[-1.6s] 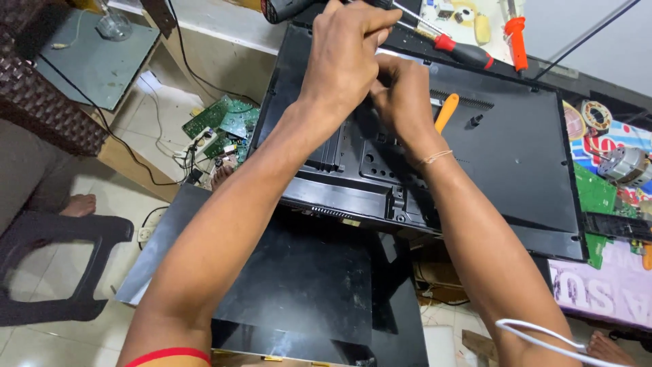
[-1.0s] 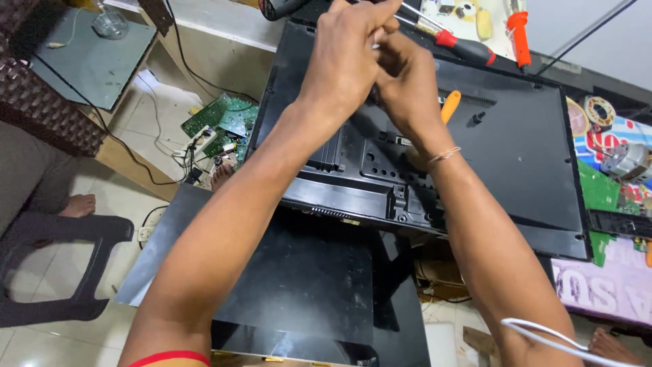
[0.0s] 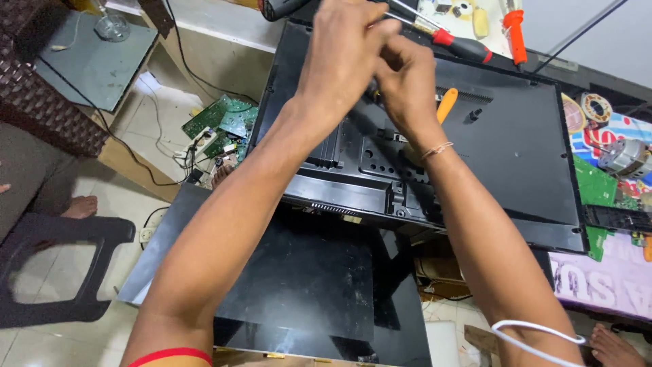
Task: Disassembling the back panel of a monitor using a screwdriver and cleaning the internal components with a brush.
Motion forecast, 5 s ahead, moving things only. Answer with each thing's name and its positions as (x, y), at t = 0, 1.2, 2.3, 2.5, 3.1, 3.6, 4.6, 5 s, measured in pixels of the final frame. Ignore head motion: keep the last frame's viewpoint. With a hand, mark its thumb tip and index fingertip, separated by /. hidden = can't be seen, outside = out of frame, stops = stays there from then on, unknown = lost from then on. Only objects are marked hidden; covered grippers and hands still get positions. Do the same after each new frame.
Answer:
small red screwdriver: hidden (360, 32) hidden hidden (371, 27) (380, 29) (361, 95) (353, 123)
left hand: (381, 31)/(384, 10) (370, 40)/(371, 13) (384, 45)/(395, 27) (378, 42)/(401, 21) (375, 36)/(383, 15) (379, 37)/(392, 12) (350, 139)/(340, 128) (377, 113)/(377, 116)
right hand: (365, 59)/(357, 49) (359, 65)/(354, 62) (368, 66)/(371, 79) (371, 67)/(363, 67) (370, 65)/(363, 64) (371, 64)/(370, 70) (413, 111)/(411, 106) (416, 117)/(420, 112)

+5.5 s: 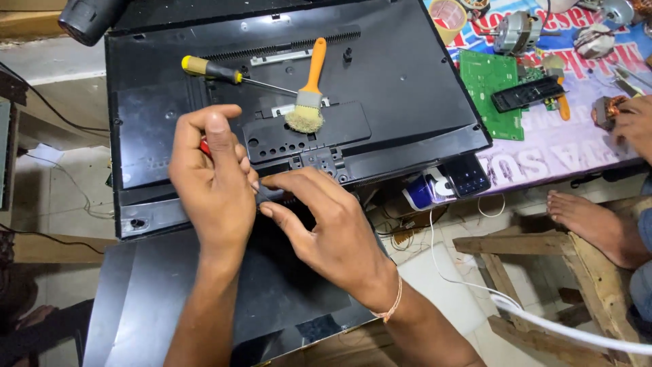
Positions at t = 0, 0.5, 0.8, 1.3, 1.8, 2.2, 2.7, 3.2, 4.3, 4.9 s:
small red screwdriver: (208, 149) (244, 153) (218, 197) (160, 333) (283, 294) (282, 300) (189, 349) hidden hidden hidden
yellow and black screwdriver: (222, 72) (222, 72) (222, 72) (222, 72) (222, 72) (211, 79) (148, 350) (168, 317) (239, 295) (255, 303)
orange-handled brush: (311, 89) (311, 89) (311, 89) (311, 89) (311, 89) (311, 89) (311, 89) (330, 104) (226, 131) (249, 190)
left hand: (218, 118)/(235, 117) (262, 126)/(253, 107) (237, 184)/(208, 145) (110, 269)/(130, 258) (300, 283)/(304, 293) (299, 290)/(304, 295) (195, 329)/(199, 288) (183, 297)/(195, 288) (258, 292)/(267, 282) (273, 302)/(279, 292)
right hand: (266, 212)/(267, 185) (294, 190)/(287, 173) (274, 212)/(270, 205) (265, 206)/(259, 196) (265, 100)/(281, 89) (268, 80)/(268, 81) (231, 299)/(214, 297) (330, 73)/(375, 97) (252, 143)/(238, 135) (283, 187)/(261, 192)

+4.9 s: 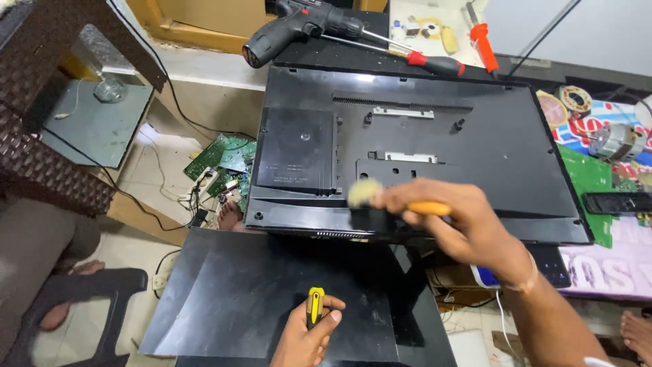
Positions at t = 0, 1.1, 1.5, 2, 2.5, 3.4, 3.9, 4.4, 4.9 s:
yellow and black screwdriver: (315, 309) (313, 310) (324, 310) (332, 305) (303, 293) (297, 257) (299, 260) (304, 259) (310, 260)
orange-handled brush: (402, 203) (591, 83) (520, 127) (393, 203) (356, 198) (256, 198) (280, 134) (303, 78) (312, 79)
left hand: (334, 314)/(339, 306) (334, 320)/(337, 313) (344, 320)/(347, 315) (346, 306)/(350, 301) (320, 296)/(324, 281) (314, 253)/(315, 253) (316, 254)/(315, 251) (322, 255)/(321, 255) (327, 254)/(327, 253)
right hand: (421, 210)/(404, 208) (582, 91)/(576, 84) (512, 146)/(506, 139) (394, 225)/(385, 210) (362, 224)/(353, 212) (301, 217)/(255, 197) (296, 163)/(282, 155) (306, 66)/(301, 69) (318, 67)/(316, 74)

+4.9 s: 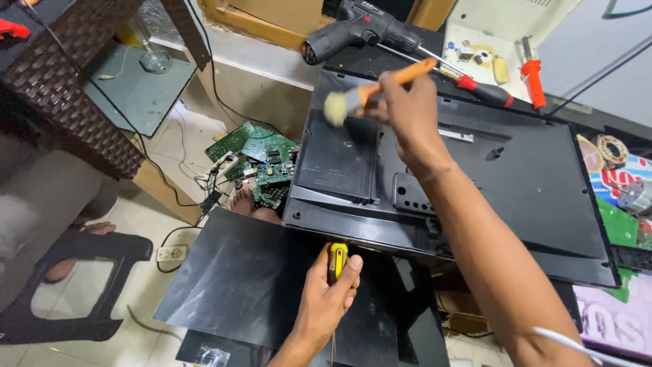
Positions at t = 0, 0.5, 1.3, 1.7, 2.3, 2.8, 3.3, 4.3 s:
small red screwdriver: hidden hidden hidden (345, 291) (443, 83) (422, 79) (407, 77) (407, 77)
yellow and black screwdriver: (337, 264) (339, 262) (348, 295) (362, 308) (440, 85) (407, 73) (391, 78) (391, 78)
orange-handled brush: (373, 91) (374, 159) (406, 330) (410, 353) (492, 97) (450, 62) (433, 58) (429, 89)
left hand: (357, 260)/(354, 260) (360, 257)/(358, 264) (351, 273)/(363, 269) (371, 279)/(364, 261) (301, 296)/(300, 266) (280, 311)/(286, 302) (299, 320)/(304, 313) (239, 272)/(228, 250)
right hand: (381, 81)/(376, 87) (383, 139)/(376, 146) (390, 336)/(394, 341) (392, 360)/(386, 361) (497, 117)/(486, 115) (438, 80)/(452, 81) (415, 67)/(428, 44) (316, 243)/(314, 221)

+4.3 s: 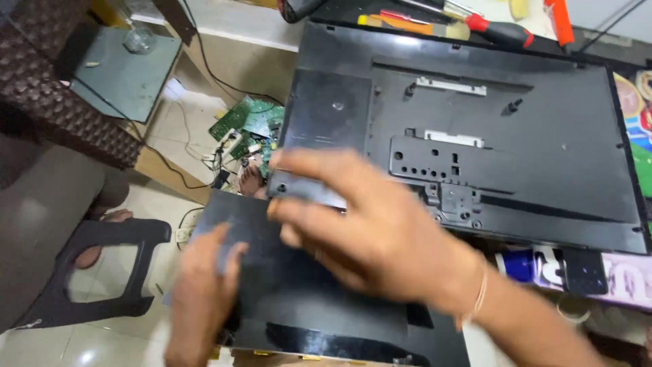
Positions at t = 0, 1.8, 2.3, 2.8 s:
thin glossy black sheet: (290, 280) (286, 261) (204, 261) (268, 279)
right hand: (290, 223)/(283, 199) (399, 273)/(413, 252) (321, 287)/(340, 245) (383, 276)/(385, 258)

